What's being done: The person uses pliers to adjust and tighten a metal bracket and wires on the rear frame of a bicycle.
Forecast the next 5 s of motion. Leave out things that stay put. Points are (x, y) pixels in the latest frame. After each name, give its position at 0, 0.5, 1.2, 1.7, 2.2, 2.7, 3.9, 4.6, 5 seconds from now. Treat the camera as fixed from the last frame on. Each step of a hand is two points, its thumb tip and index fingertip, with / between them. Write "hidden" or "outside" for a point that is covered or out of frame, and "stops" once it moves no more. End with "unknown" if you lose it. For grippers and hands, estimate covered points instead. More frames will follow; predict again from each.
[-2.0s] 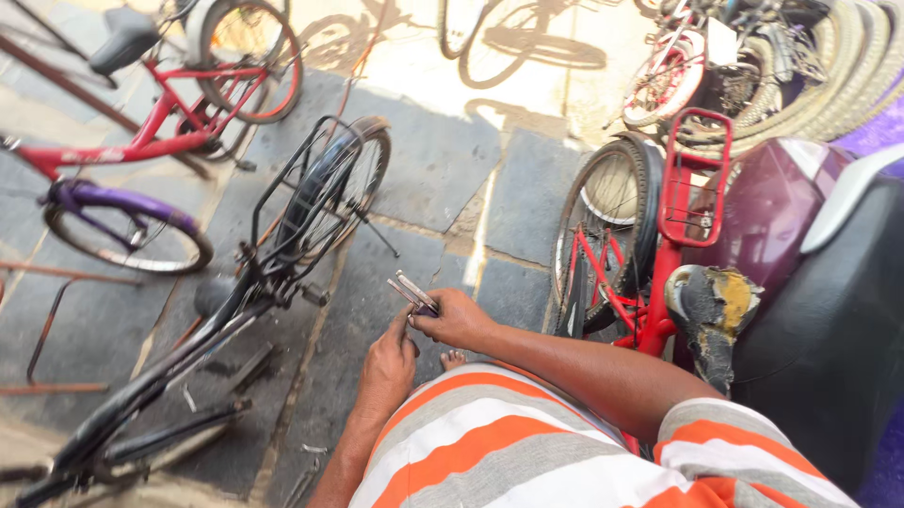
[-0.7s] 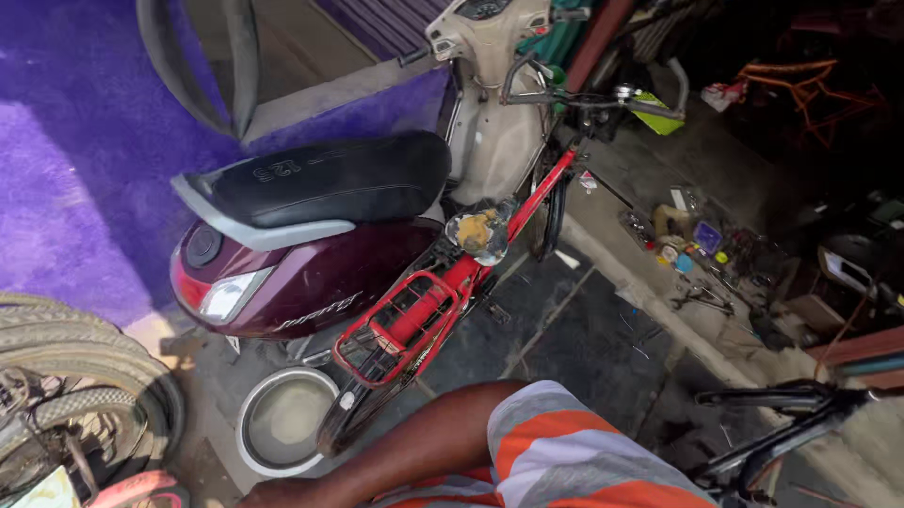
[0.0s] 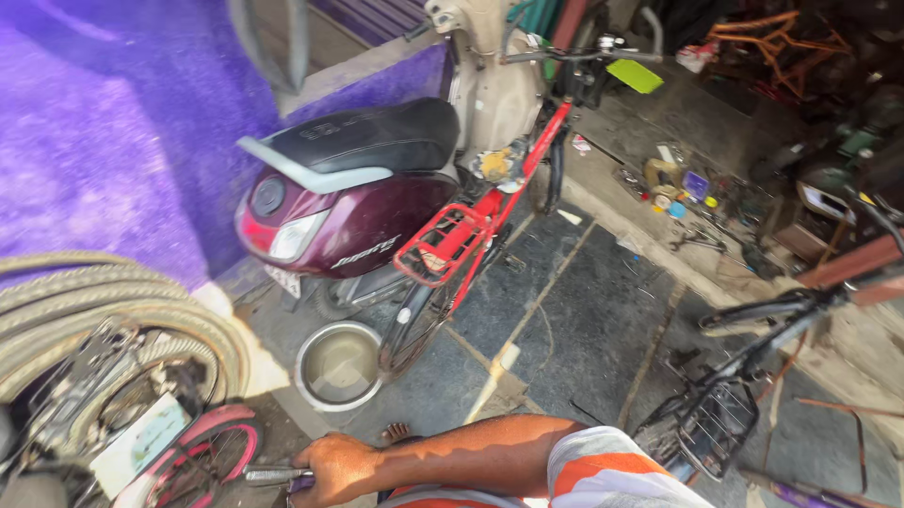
metal slip-joint pliers: (275, 474) (550, 362) outside outside outside outside outside outside outside
small screwdriver with purple handle: (298, 484) hidden hidden hidden hidden hidden hidden outside outside
small perforated metal bracket: hidden (511, 385) outside (570, 504) outside outside outside hidden hidden
left hand: (306, 430)/(311, 396) (502, 385)/(524, 373) outside outside outside outside outside outside outside
right hand: (298, 501)/(311, 482) (521, 380)/(531, 383) outside outside outside outside outside outside outside

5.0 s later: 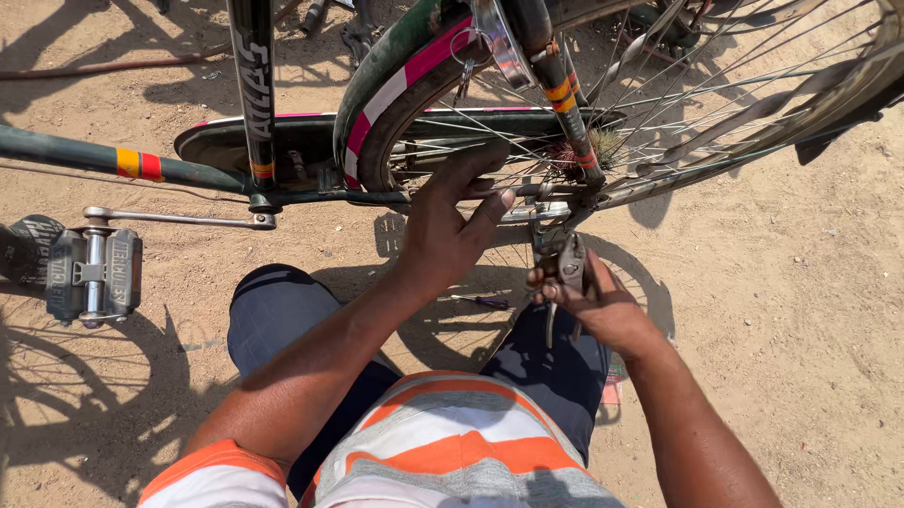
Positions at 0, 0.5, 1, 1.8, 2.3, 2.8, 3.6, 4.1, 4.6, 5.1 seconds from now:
metal slip-joint pliers: (568, 275) (536, 240) (516, 311) (568, 166) (549, 94) (564, 93) (560, 114) (568, 143) (586, 100) (597, 83)
chrome bicycle ring lock with keys: (500, 45) (486, 24) (481, 30) (491, 48) (491, 35) (503, 35) (491, 27) (487, 29) (499, 33) (510, 32)
left hand: (506, 196)/(502, 151) (519, 68)/(511, 66) (517, 72)/(506, 67) (530, 102)/(520, 71) (528, 92)/(514, 72) (528, 83)/(507, 67) (528, 88)/(519, 73) (537, 94)/(523, 79) (539, 85)/(515, 68) (529, 73)/(516, 72)
right hand: (552, 294)/(546, 263) (522, 267)/(527, 268) (512, 328)/(520, 327) (564, 202)/(566, 176) (585, 152)/(594, 127) (595, 141)/(602, 140) (536, 142)/(542, 169) (563, 172)/(564, 179) (597, 139)/(613, 170) (611, 104)/(635, 132)

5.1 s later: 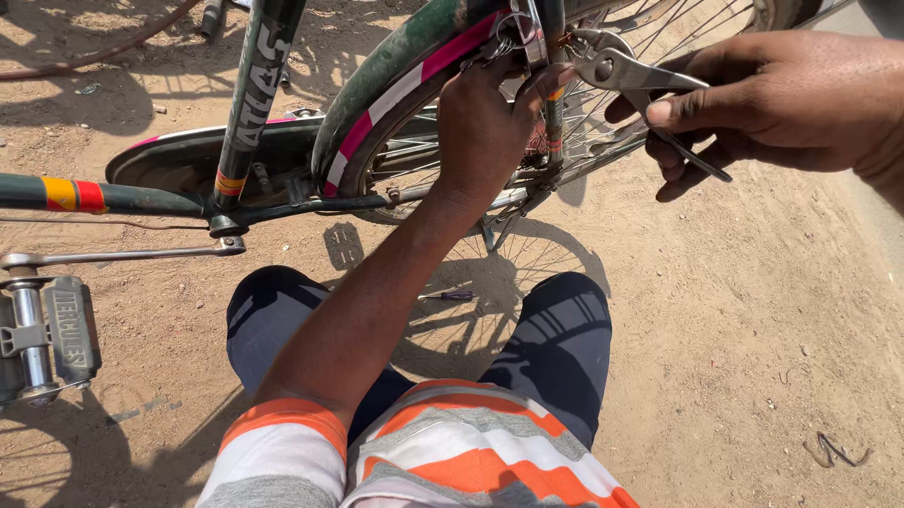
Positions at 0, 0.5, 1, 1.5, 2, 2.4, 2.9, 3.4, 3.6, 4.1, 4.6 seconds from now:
metal slip-joint pliers: (631, 78) (607, 61) (579, 183) (500, 246) (497, 263) (500, 264) (519, 239) (605, 115) (613, 108) (597, 81) (579, 87)
chrome bicycle ring lock with keys: (528, 31) (522, 39) outside outside outside outside outside (545, 8) (545, 18) stops
left hand: (571, 71)/(539, 70) (559, 87)/(522, 71) (584, 71)/(586, 34) (602, 58)/(622, 27) (621, 52)/(626, 33) (609, 47)/(612, 30) (608, 47)/(608, 43) (587, 125)/(551, 81) (592, 97)/(552, 62) (588, 79)/(569, 69) (587, 79)/(564, 75)
right hand: (653, 96)/(664, 120) (688, 67)/(731, 62) (591, 214)/(608, 204) (516, 269)/(523, 259) (511, 282)/(512, 280) (513, 282)/(512, 279) (524, 266)/(528, 231) (611, 150)/(592, 125) (604, 135)/(648, 62) (607, 111)/(635, 83) (583, 118)/(592, 98)

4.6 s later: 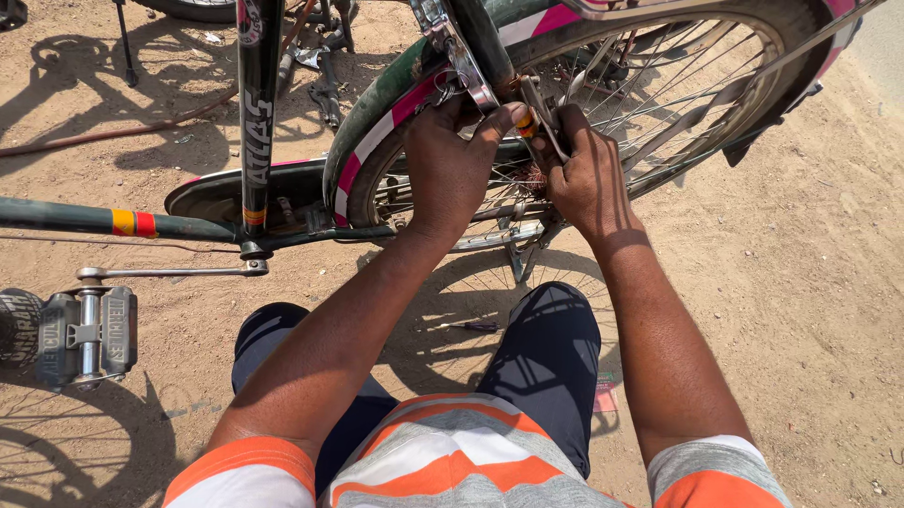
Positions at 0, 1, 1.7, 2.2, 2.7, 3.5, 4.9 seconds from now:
metal slip-joint pliers: (544, 120) (583, 93) (573, 86) (576, 120) (545, 241) (501, 287) (472, 304)
chrome bicycle ring lock with keys: (463, 63) (467, 68) (468, 72) (412, 31) outside outside outside
left hand: (520, 113)/(503, 110) (518, 106)/(484, 102) (512, 112)/(484, 104) (498, 93)/(496, 57) (531, 85)/(533, 57) (538, 80)/(543, 52) (534, 56)/(542, 32)
right hand: (551, 149)/(557, 130) (625, 114)/(650, 121) (600, 101)/(619, 117) (632, 137)/(641, 106) (571, 273)/(569, 240) (510, 307)/(513, 305) (479, 323)/(483, 325)

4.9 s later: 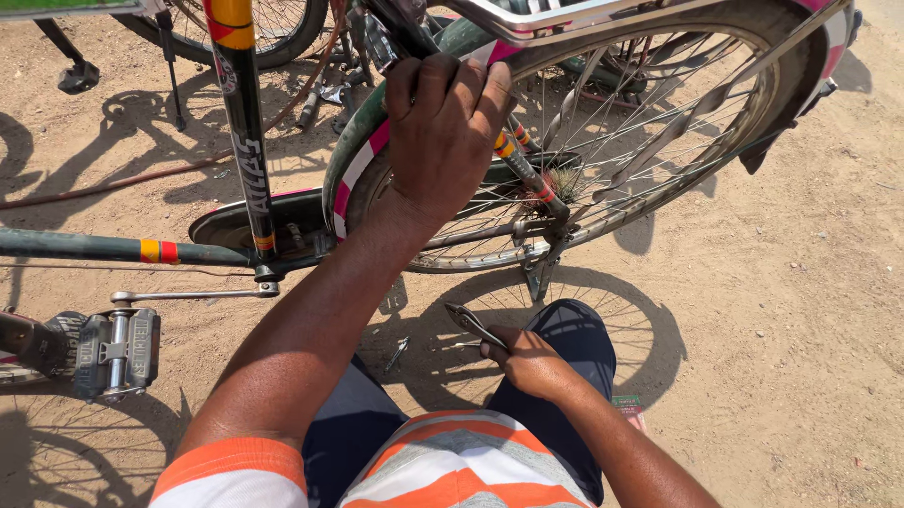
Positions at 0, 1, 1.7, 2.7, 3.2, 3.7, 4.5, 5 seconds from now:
metal slip-joint pliers: (476, 327) (473, 315) (473, 317) (477, 289) (474, 283) (478, 265) (510, 169) (499, 146)
chrome bicycle ring lock with keys: (377, 42) (379, 39) (379, 49) (372, 48) (379, 45) (366, 53) (429, 106) (405, 104)
left hand: (492, 91)/(495, 69) (485, 109)/(489, 85) (497, 101)/(497, 83) (483, 103)/(490, 81) (490, 109)/(497, 67) (494, 110)/(494, 78) (413, 136)/(408, 133) (449, 131)/(450, 139)
right hand: (481, 347)/(488, 349) (477, 340)/(484, 349) (476, 340)/(482, 347) (478, 311)/(475, 330) (470, 302)/(481, 325) (475, 287)/(466, 289) (524, 201)/(485, 191) (511, 189)/(502, 201)

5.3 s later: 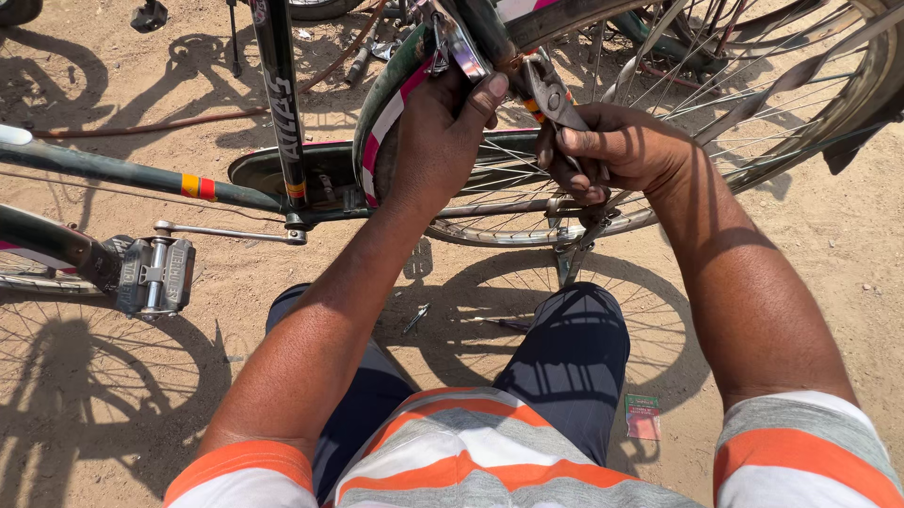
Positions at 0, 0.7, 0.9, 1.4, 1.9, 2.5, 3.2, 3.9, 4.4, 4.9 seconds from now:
metal slip-joint pliers: (555, 104) (550, 126) (602, 73) (535, 47) (542, 135) (549, 55) (558, 53) (617, 86) (526, 119) (565, 94)
chrome bicycle ring lock with keys: (460, 48) (464, 41) (463, 43) (457, 47) (458, 52) (442, 20) (432, 18) (432, 32) (447, 53) (463, 38)
left hand: (506, 89)/(503, 90) (514, 76)/(510, 64) (513, 75)/(505, 71) (510, 67)/(502, 77) (463, 146)/(495, 162) (484, 42)/(455, 19) (475, 45)/(433, 4) (474, 55)/(421, 7) (463, 109)/(456, 88) (492, 94)/(491, 84)
right hand: (566, 135)/(547, 162) (559, 156)/(561, 153) (559, 86)/(571, 57) (525, 55)/(523, 37) (522, 150)/(527, 123) (503, 104)/(530, 88) (525, 77)/(542, 116) (575, 90)/(583, 90) (506, 98)/(525, 72) (514, 81)/(527, 89)

